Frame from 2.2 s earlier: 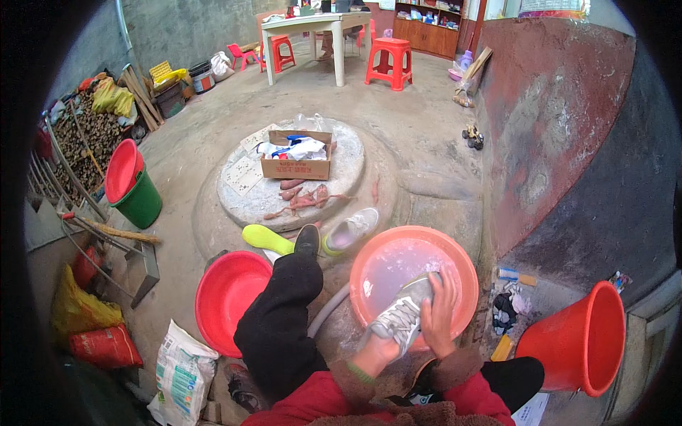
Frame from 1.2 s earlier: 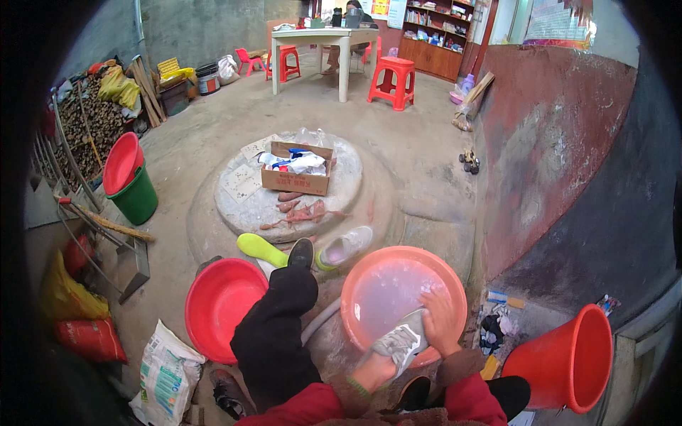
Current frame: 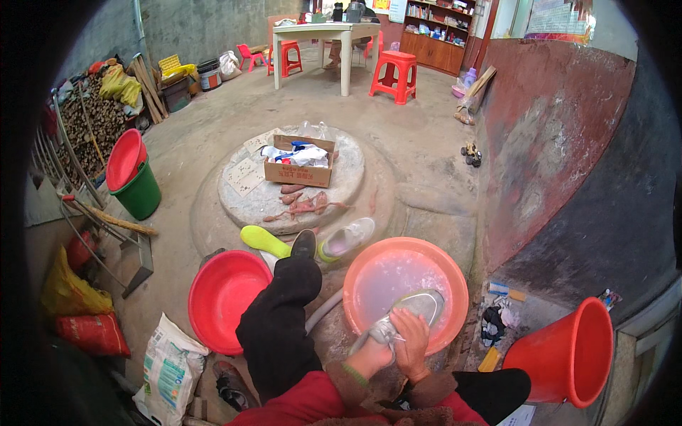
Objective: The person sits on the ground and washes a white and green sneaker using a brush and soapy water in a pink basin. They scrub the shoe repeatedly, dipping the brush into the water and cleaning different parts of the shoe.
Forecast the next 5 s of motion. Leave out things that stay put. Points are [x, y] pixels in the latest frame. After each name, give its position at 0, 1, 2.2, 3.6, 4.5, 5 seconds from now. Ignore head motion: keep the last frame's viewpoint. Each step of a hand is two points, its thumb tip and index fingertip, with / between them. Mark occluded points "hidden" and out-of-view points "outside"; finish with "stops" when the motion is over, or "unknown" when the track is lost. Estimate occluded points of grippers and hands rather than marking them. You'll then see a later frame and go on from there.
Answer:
white and green sneaker: [403, 317] [395, 324] [384, 324] [375, 334] [376, 335] [370, 335]
left hand: [391, 320]/[401, 315] [389, 312]/[395, 307] [394, 320]/[405, 321] [394, 330]/[396, 315] [400, 351]/[398, 321] [395, 347]/[397, 322]
right hand: [396, 334]/[393, 317] [415, 315]/[412, 297] [413, 309]/[413, 294] [407, 309]/[416, 298] [414, 311]/[411, 306] [402, 319]/[408, 300]

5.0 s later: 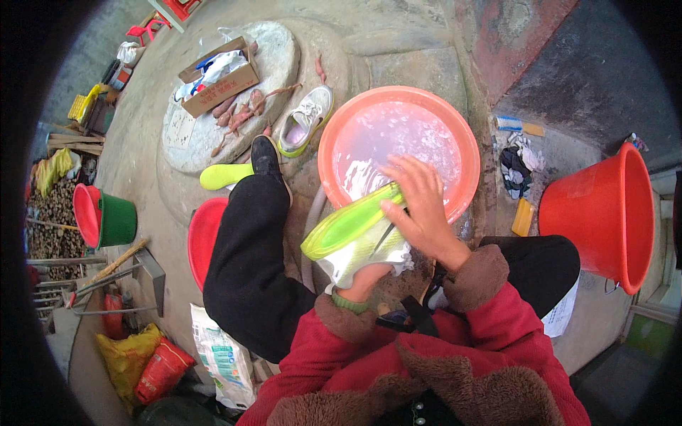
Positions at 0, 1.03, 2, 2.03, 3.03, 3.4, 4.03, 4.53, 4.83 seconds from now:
white and green sneaker: [360, 234] [401, 210] [402, 214] [403, 214] [395, 216] [386, 207] [387, 225] [386, 215] [394, 197]
left hand: [397, 240]/[388, 204] [373, 220]/[390, 215] [350, 214]/[367, 217] [350, 216]/[370, 216] [365, 212]/[373, 201] [358, 206]/[362, 193] [363, 212]/[370, 204] [366, 210]/[372, 202] [377, 204]/[371, 190]
right hand: [388, 204]/[387, 174] [423, 168]/[413, 148] [442, 149]/[418, 139] [445, 151]/[419, 138] [434, 178]/[433, 149] [516, 228]/[518, 209] [523, 315]/[526, 313] [543, 308]/[542, 305] [592, 261]/[592, 251]

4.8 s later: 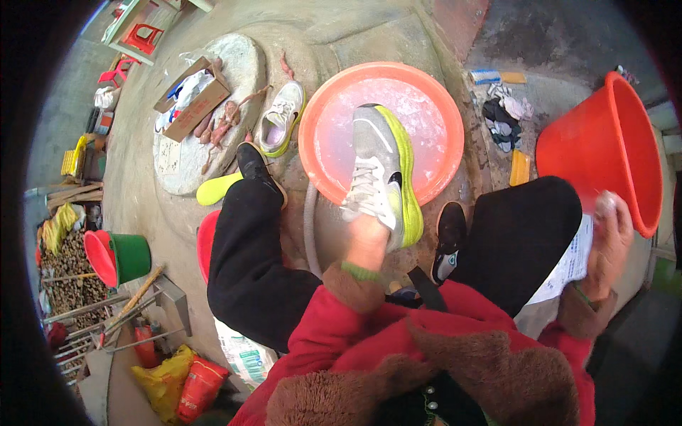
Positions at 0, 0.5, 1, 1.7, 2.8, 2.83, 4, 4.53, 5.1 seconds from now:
white and green sneaker: [382, 173] [362, 171] [363, 178] [369, 182] [366, 176] [369, 177] [377, 179] [384, 183] [376, 192]
left hand: [366, 184]/[357, 171] [335, 183]/[333, 179] [337, 190]/[337, 175] [342, 188]/[340, 180] [342, 187]/[338, 175] [345, 187]/[342, 175] [354, 186]/[360, 174] [353, 192]/[365, 176] [362, 189]/[371, 173]
right hand: [602, 205]/[600, 194] [386, 197]/[369, 169] [377, 224]/[371, 166] [379, 189]/[369, 137] [395, 192]/[388, 150] [394, 185]/[388, 142] [401, 188]/[392, 146] [378, 204]/[362, 177] [375, 164]/[360, 134]

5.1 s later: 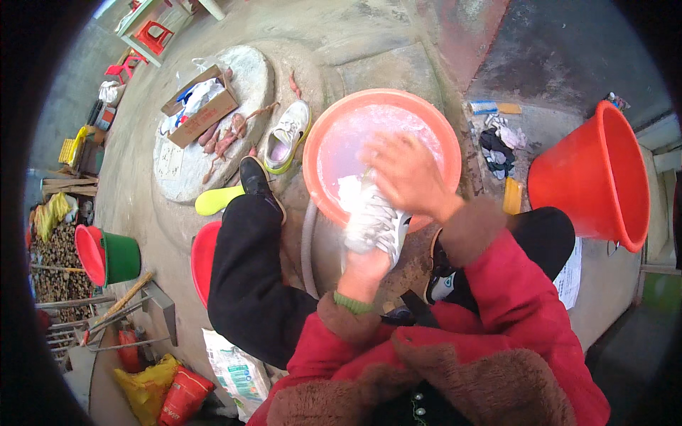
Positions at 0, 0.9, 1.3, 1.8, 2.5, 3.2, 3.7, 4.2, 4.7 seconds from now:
white and green sneaker: [376, 213] [373, 217] [356, 224] [361, 218] [362, 221] [365, 218] [363, 205] [371, 219] [375, 222]
left hand: [363, 209]/[373, 196] [360, 206]/[372, 193] [350, 212]/[357, 203] [351, 216]/[355, 208] [355, 214]/[362, 207] [357, 214]/[362, 206] [350, 216]/[358, 205] [365, 209]/[373, 199] [378, 207]/[386, 194]
right hand: [378, 187]/[365, 158] [372, 185]/[372, 177] [360, 203]/[357, 193] [412, 174]/[409, 178] [361, 211]/[354, 200] [380, 176]/[380, 168] [364, 227]/[351, 207] [366, 204]/[360, 197] [379, 188]/[376, 179]

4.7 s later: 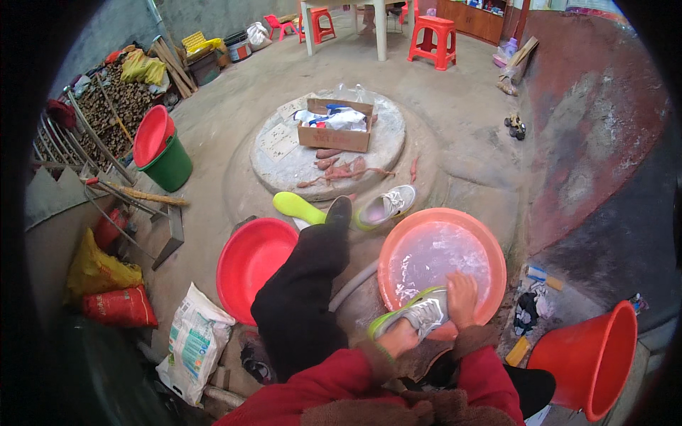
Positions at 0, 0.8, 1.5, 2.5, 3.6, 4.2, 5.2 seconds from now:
white and green sneaker: [416, 315] [420, 315] [409, 315] [429, 309] [395, 310] [401, 310] [398, 304]
left hand: [427, 306]/[437, 300] [431, 307]/[440, 302] [426, 302]/[436, 299] [418, 299]/[432, 294] [429, 309]/[428, 310] [431, 312]/[422, 312] [406, 303]/[410, 302]
right hand: [436, 293]/[435, 285] [442, 294]/[442, 287] [436, 294]/[432, 287] [458, 274]/[459, 265] [443, 288]/[448, 273] [443, 287]/[447, 273] [542, 286]/[545, 282]

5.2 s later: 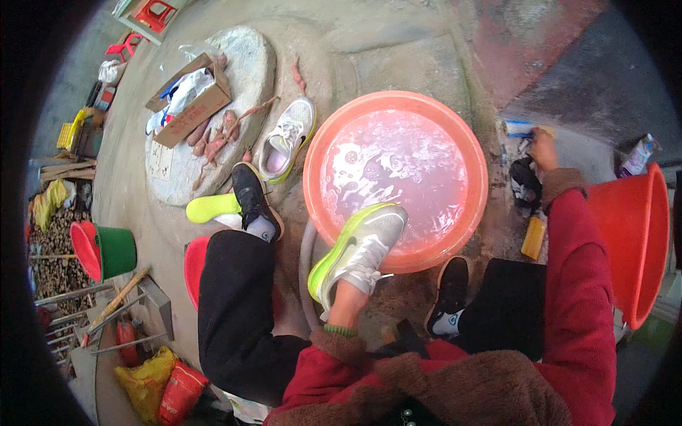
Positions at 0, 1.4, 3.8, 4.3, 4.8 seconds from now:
white and green sneaker: [358, 253] [345, 259] [355, 262] [364, 261] [368, 258]
wooden brush with blue bristles: [529, 130] [422, 196] [357, 254] [381, 225] [401, 199]
left hand: [366, 248]/[371, 242] [361, 245]/[365, 241] [388, 248]/[392, 243] [391, 252]/[396, 248] [373, 248]/[381, 236]
right hand: [532, 137]/[532, 130] [426, 204]/[422, 189] [379, 260]/[374, 234] [376, 247]/[374, 220] [401, 217]/[411, 189]

